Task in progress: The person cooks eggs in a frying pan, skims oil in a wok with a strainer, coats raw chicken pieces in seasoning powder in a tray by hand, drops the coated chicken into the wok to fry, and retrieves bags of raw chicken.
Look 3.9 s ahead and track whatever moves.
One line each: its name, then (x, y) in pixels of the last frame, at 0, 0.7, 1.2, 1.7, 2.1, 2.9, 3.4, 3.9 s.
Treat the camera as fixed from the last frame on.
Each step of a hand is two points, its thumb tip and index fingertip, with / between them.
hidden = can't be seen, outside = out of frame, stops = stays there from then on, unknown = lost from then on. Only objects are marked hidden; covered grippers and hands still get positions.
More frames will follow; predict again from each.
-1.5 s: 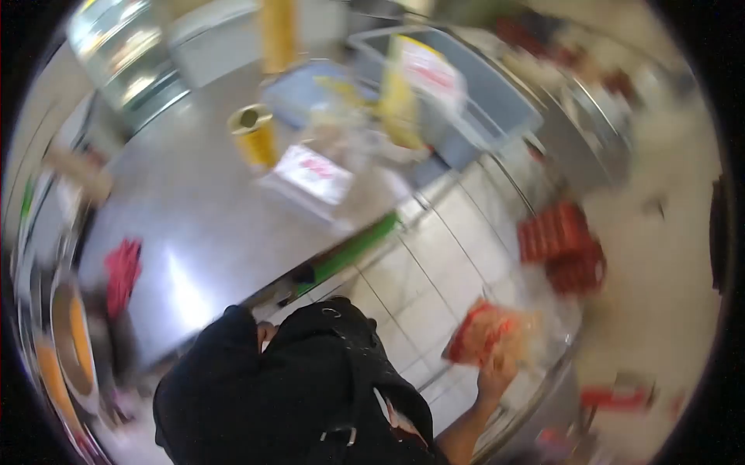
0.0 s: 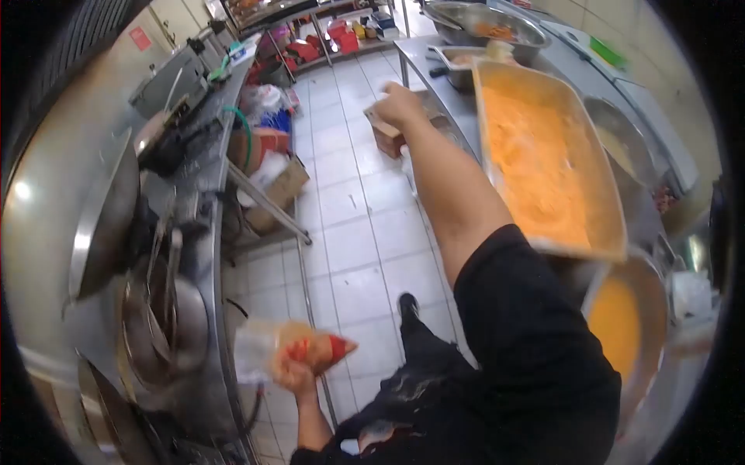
red-printed plastic bag of chicken: (293, 350) (272, 234) (302, 211) outside hidden hidden hidden hidden
steel tray of raw chicken: (468, 62) (446, 58) (337, 293) outside outside hidden hidden hidden
left hand: (278, 353)/(288, 349) (254, 241)/(265, 241) (263, 244)/(269, 220) outside unknown
right hand: (381, 106)/(385, 93) (443, 66)/(451, 74) (381, 290)/(378, 279) outside outside unknown

